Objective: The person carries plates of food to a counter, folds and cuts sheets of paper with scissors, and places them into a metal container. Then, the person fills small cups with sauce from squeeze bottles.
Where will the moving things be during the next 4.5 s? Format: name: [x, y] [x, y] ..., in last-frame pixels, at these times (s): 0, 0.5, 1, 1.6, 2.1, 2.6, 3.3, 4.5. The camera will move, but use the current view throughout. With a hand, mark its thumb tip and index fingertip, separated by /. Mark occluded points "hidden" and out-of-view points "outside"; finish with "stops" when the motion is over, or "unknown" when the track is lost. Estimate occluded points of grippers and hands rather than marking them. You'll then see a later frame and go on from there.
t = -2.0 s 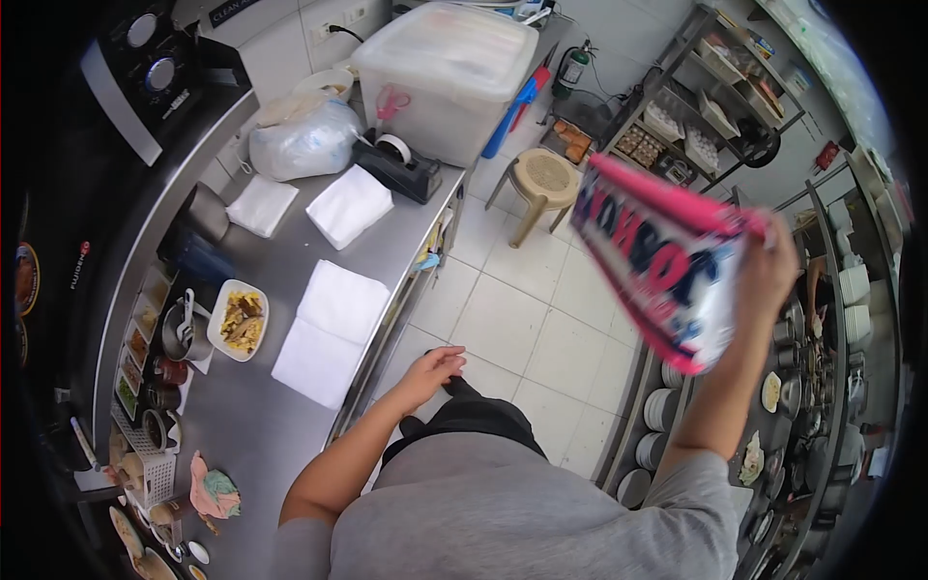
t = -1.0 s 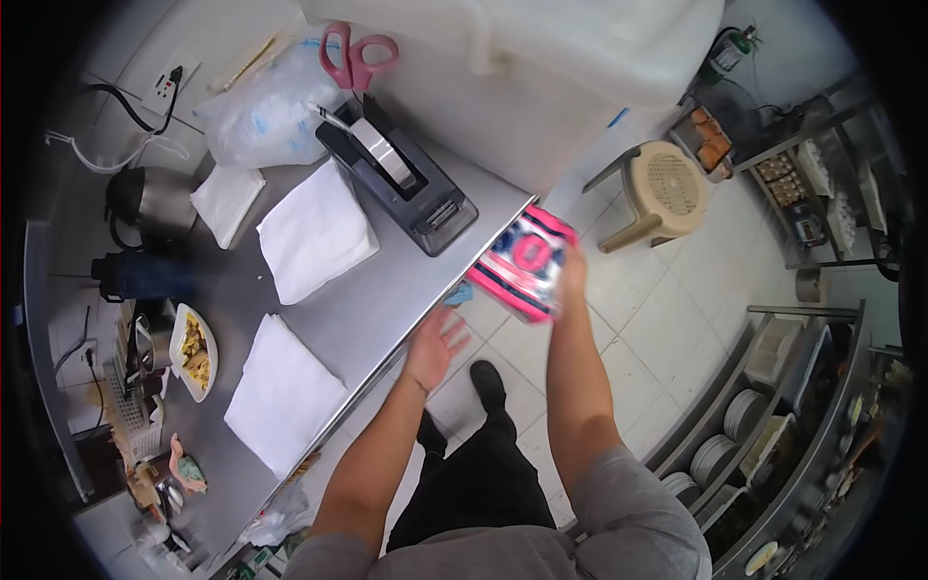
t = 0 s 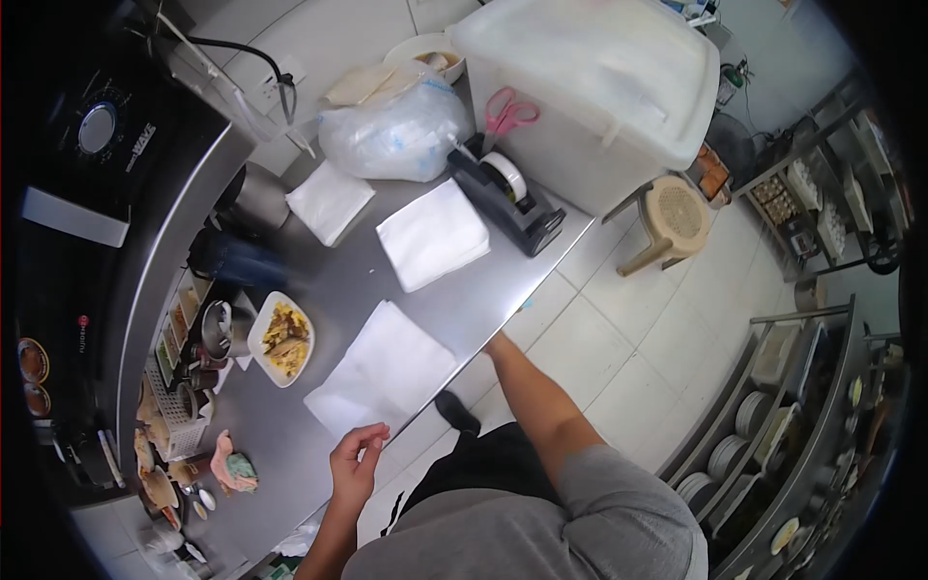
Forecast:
stack of unfolded white napkins: [380, 377] [371, 388] [346, 400] [290, 422] stops
white paper napkin: [402, 352] [398, 353] [399, 359] [385, 367] [365, 393] [353, 399] [321, 407] [321, 407]
white paper napkin: [432, 235] [432, 235] [432, 235] [432, 235] [432, 235] [432, 235] [424, 240] [382, 390]
left hand: [378, 441]/[380, 427] [352, 380]/[341, 341] [350, 436]/[348, 439] [339, 434]/[318, 412] [340, 418]/[326, 407] [335, 425]/[319, 412] [401, 397]/[370, 359] [344, 376]/[349, 348]
right hand: [468, 303]/[460, 301] [463, 351]/[458, 340] [373, 331]/[363, 318] [372, 340]/[383, 332] [373, 350]/[364, 339] [378, 328]/[362, 311] [404, 289]/[401, 272] [356, 359]/[361, 362]

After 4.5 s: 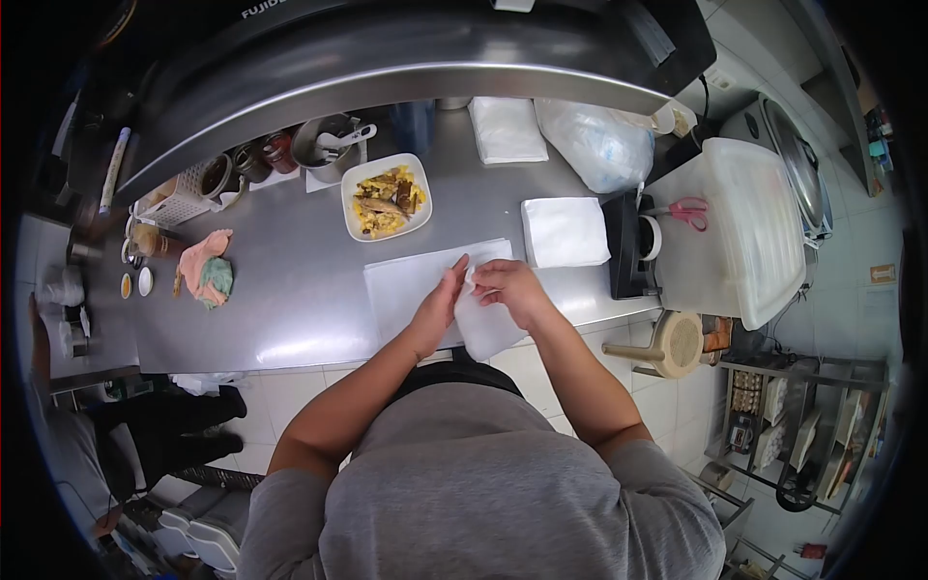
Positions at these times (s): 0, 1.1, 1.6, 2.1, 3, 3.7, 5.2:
white paper napkin: [489, 315] [444, 316] [446, 297] stops
white paper napkin: [566, 232] [566, 232] [566, 232] [566, 232] [568, 230] [510, 269] [485, 271]
white paper napkin: hidden hidden hidden hidden hidden [544, 243] [584, 231]
left hand: [463, 280]/[462, 257] [389, 297]/[376, 276] [384, 291]/[367, 270] [413, 295]/[407, 256] [459, 322]/[457, 278] [426, 271]/[470, 280] [465, 302]/[483, 266]
right hand: [477, 273]/[477, 279] [502, 295]/[506, 265] [503, 258]/[513, 236] [506, 248]/[512, 227] [555, 260]/[554, 255] [475, 284]/[480, 280] [506, 289]/[498, 282]

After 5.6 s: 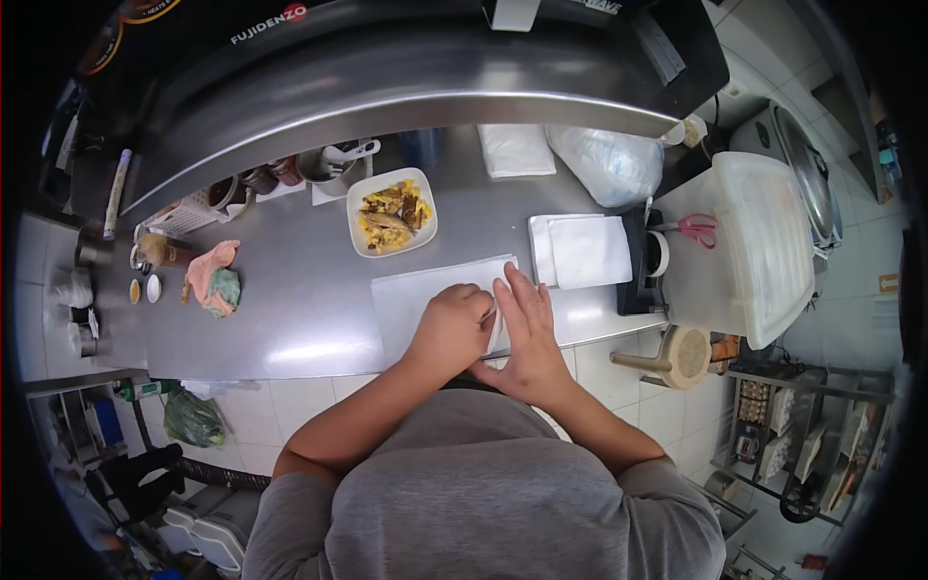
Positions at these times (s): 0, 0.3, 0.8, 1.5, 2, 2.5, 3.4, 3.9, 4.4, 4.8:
white paper napkin: [494, 319] [507, 322] [464, 321] [452, 313] [453, 313] [453, 313] hidden hidden hidden hidden
white paper napkin: [589, 251] [589, 251] [589, 251] [589, 251] [531, 267] [471, 306] [457, 306] [454, 318] stops
left hand: [487, 317]/[483, 311] [474, 330]/[470, 317] [411, 310]/[404, 290] [386, 298]/[376, 273] [441, 300]/[454, 286] [431, 289]/[459, 288] [434, 299]/[435, 287] [410, 301]/[422, 300] [418, 296]/[404, 279] [397, 303]/[384, 293]
right hand: [485, 351]/[500, 283] [549, 302]/[537, 286] [515, 299]/[521, 281] [527, 283]/[540, 262] [509, 280]/[507, 281] [467, 305]/[461, 312] [486, 317]/[491, 307] [508, 294]/[512, 290] [512, 290]/[519, 293] [512, 290]/[520, 291]

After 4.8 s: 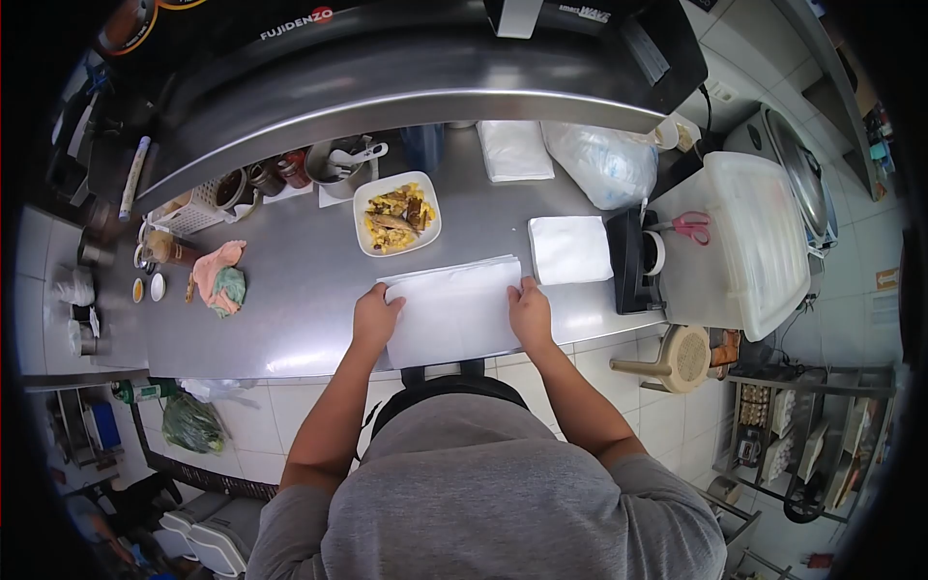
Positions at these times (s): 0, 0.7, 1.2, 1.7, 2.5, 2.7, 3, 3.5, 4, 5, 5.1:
white paper napkin: [570, 249] [570, 249] [570, 249] [570, 249] [571, 250] [571, 250] [522, 259] [483, 275] stops
white paper napkin: hidden hidden hidden hidden hidden hidden [518, 274] [442, 276] stops
left hand: [402, 301]/[388, 291] [413, 294]/[410, 268] [451, 289]/[456, 261] unknown
right hand: [513, 288]/[521, 289] [502, 302]/[511, 283] [466, 347]/[465, 319] [538, 259]/[545, 258] [540, 262]/[544, 262] [544, 261]/[547, 261] [525, 275]/[526, 273] [461, 313]/[467, 308] [466, 311]/[468, 306] [456, 320]/[466, 305] [455, 320]/[465, 304]

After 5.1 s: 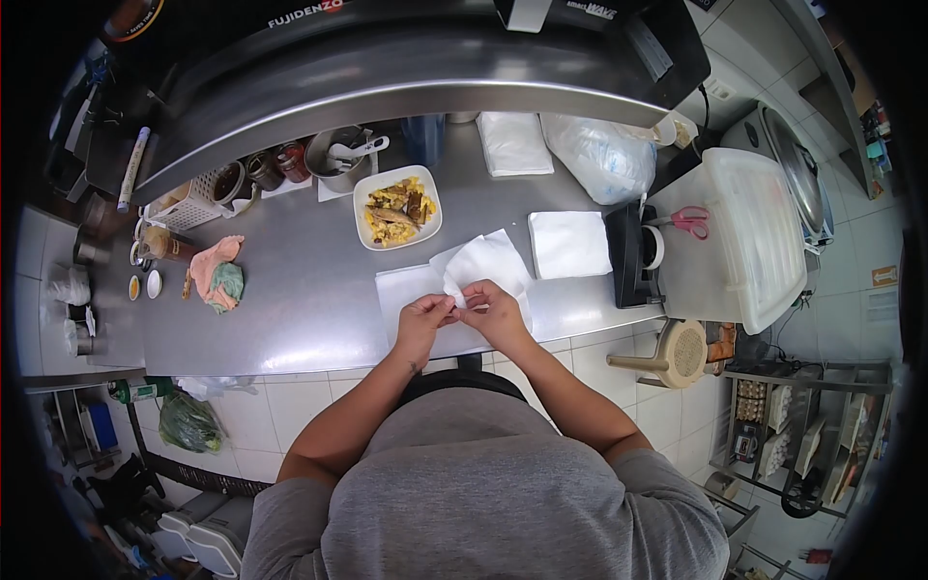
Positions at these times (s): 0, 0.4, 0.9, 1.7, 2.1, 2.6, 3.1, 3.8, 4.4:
white paper napkin: [486, 270] [484, 270] [492, 287] [434, 295] [442, 315] [401, 332] [461, 317] [464, 309] [477, 306]
white paper napkin: [448, 265] [448, 265] [448, 265] [448, 265] [489, 263] [486, 279] [570, 243] stops
left hand: [448, 300]/[454, 302] [447, 298]/[453, 304] [424, 299]/[426, 284] [394, 288]/[406, 288] [392, 327]/[395, 317] [346, 330]/[379, 310] [414, 298]/[449, 285] [415, 294]/[449, 280] [424, 301]/[426, 262]
right hand: [456, 313]/[466, 297] [461, 308]/[468, 297] [492, 285]/[493, 285] [457, 322]/[455, 287] [497, 271]/[495, 281] [507, 245]/[508, 230] [608, 237]/[606, 227] [575, 261]/[565, 242] [493, 299]/[487, 283]

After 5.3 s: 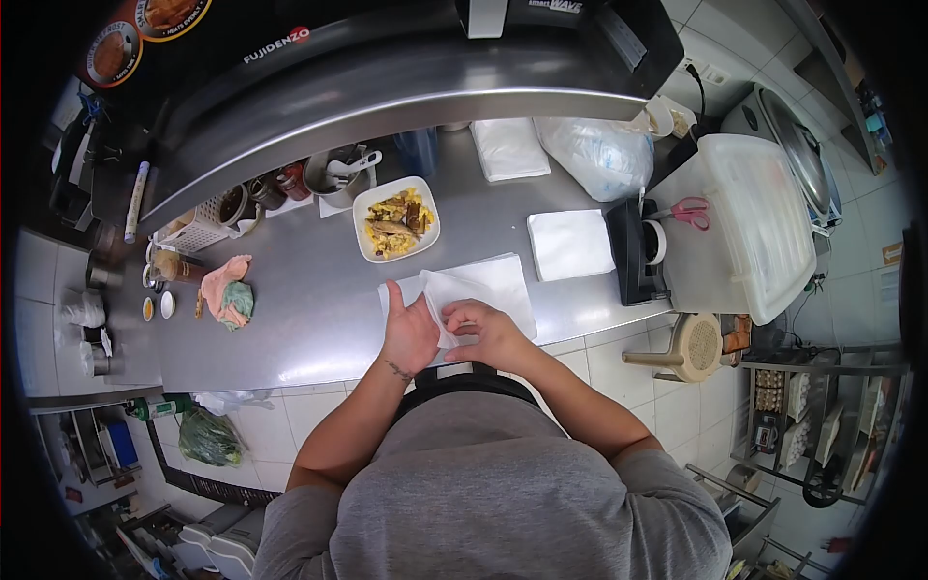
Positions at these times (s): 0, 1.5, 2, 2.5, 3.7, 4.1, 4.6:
white paper napkin: [461, 304] [475, 274] [478, 318] [456, 311] stops
left hand: [386, 281]/[450, 280] [452, 314]/[451, 297] [419, 341]/[420, 325] [403, 357]/[402, 338] [450, 328]/[439, 289] [454, 326]/[434, 286] [452, 304]/[450, 275]
right hand: [450, 359]/[451, 331] [539, 264]/[527, 262] [549, 299]/[548, 273] [530, 311]/[533, 287] [435, 325]/[431, 291] [531, 275]/[538, 248] [675, 218]/[676, 207]

